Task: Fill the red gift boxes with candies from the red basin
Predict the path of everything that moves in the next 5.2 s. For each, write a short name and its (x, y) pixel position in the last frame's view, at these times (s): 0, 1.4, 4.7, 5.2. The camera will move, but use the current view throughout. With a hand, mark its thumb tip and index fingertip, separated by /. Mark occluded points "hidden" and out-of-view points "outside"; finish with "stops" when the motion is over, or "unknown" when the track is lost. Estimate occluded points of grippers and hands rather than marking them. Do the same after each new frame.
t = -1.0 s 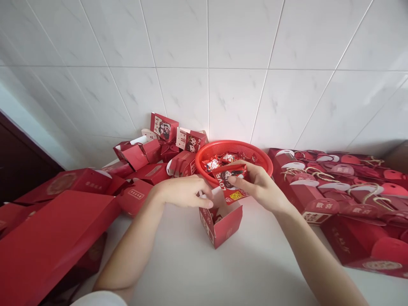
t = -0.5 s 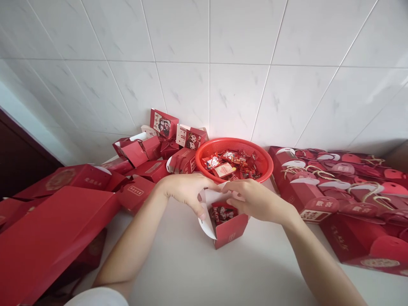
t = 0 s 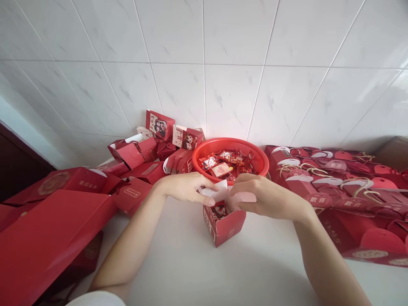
left hand: (216, 207)/(224, 195) (222, 218)/(227, 207) (229, 147)/(234, 145) unknown
right hand: (239, 202)/(233, 208) (238, 213)/(237, 207) unknown

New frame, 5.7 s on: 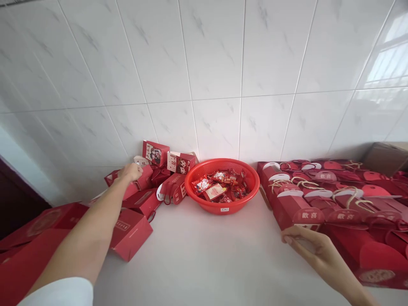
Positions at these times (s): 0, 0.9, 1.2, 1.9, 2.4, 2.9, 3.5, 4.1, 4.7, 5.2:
red gift box: (142, 176) (232, 228) (233, 233) (231, 258) (222, 258) (218, 247) (214, 243) stops
bunch of red and white candy packets: hidden hidden hidden hidden hidden hidden hidden (232, 167) (240, 167) (239, 170)
left hand: (152, 169)/(149, 171) (231, 283)/(253, 299) (232, 276)/(246, 268) (230, 241)/(229, 239) (240, 246)/(226, 228) (231, 233)/(227, 221) (205, 185)/(207, 181) (232, 167)/(230, 166) (217, 171)/(216, 170) (218, 168)/(217, 171)
right hand: (283, 237)/(281, 241) (253, 207)/(256, 209) (240, 230)/(250, 226) (234, 216)/(236, 217) (232, 239)/(222, 217) (241, 245)/(222, 212) (227, 175)/(228, 175) (229, 167)/(230, 168) (238, 164)/(238, 165) (237, 165)/(239, 166)

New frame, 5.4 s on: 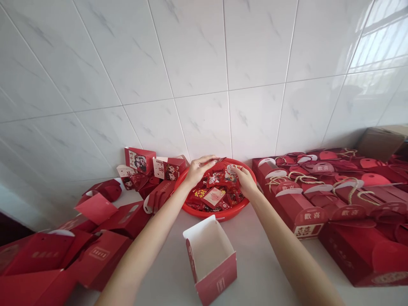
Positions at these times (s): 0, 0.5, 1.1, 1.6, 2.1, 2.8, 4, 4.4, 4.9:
bunch of red and white candy packets: (231, 173) (237, 169) (240, 168) (239, 168) stops
left hand: (216, 163)/(218, 158) (229, 179)/(235, 173) (230, 196)/(232, 195) (222, 176)/(219, 181) (222, 213)/(219, 213) (215, 192)/(221, 192) (223, 211)/(232, 199) (220, 212)/(229, 200) (223, 203)/(219, 201)
right hand: (229, 165)/(230, 167) (232, 163)/(236, 164) (238, 162)/(244, 164) (237, 162)/(242, 164) (236, 164)/(240, 164) stops

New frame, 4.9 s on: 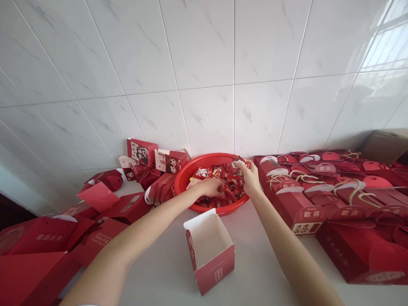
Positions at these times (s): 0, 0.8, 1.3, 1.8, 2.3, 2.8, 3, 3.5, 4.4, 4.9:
bunch of red and white candy packets: (239, 166) (239, 165) (238, 166) (238, 166) (235, 168) (222, 191) (220, 196) (217, 205) (196, 243) (202, 261)
small red wrapped candies: hidden hidden hidden (218, 191) (203, 186) (206, 210) (203, 217) (203, 257) hidden hidden
left hand: (223, 198)/(219, 196) (217, 206)/(222, 206) (211, 203)/(224, 197) (218, 198)/(220, 196) (214, 177)/(211, 182) (210, 216)/(216, 218) (204, 218)/(224, 208) unknown
right hand: (236, 161)/(240, 161) (235, 162)/(239, 161) (235, 162)/(239, 162) (234, 161)/(239, 162) (231, 161)/(231, 162) (219, 197)/(216, 185) (218, 199)/(215, 187) (209, 218)/(210, 196) (197, 238)/(198, 224) (212, 236)/(207, 235)

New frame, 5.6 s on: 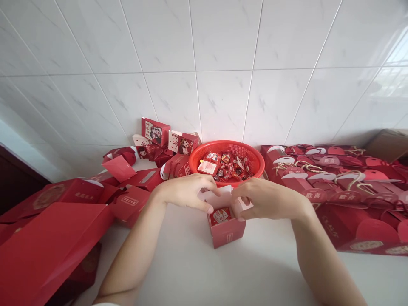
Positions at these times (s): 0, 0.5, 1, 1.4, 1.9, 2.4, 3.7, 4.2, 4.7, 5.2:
red gift box: (226, 220) (225, 225) (223, 224) (224, 224) (223, 223) (235, 219) outside hidden hidden hidden
left hand: (212, 213)/(220, 199) (219, 230)/(223, 220) (221, 220)/(222, 206) (226, 225)/(232, 211) (218, 234)/(229, 213) (239, 223)/(228, 208) (243, 186)/(236, 180) (240, 186)/(237, 182) (238, 170)/(237, 168) (170, 176)/(170, 161)
right hand: (244, 213)/(245, 215) (236, 207)/(232, 204) (235, 215)/(228, 214) (238, 211)/(235, 217) (232, 214)/(233, 218) (231, 245)/(230, 207) outside outside (378, 178)/(382, 170) (273, 220)/(268, 223)

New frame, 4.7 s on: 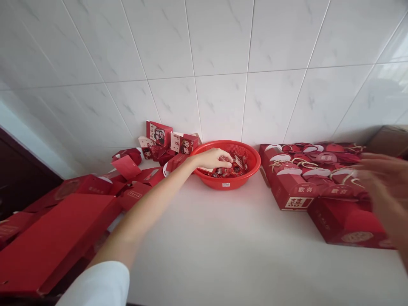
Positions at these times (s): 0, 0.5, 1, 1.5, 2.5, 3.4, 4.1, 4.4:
red gift box with cord handles: (175, 164) (177, 167) (179, 164) (195, 178) (222, 209) stops
left hand: (232, 166)/(233, 165) (171, 173)/(171, 160) (173, 158)/(174, 159) (193, 154)/(182, 148) (211, 185)/(209, 194) (201, 195)/(208, 193) (210, 178)/(214, 175) (223, 157)/(228, 157)
right hand: (357, 169)/(362, 162) (262, 210)/(258, 214) (261, 210)/(258, 214) (253, 204)/(249, 198) (242, 215)/(236, 193) (240, 228)/(236, 199) (240, 178)/(243, 177) (241, 146)/(242, 148)

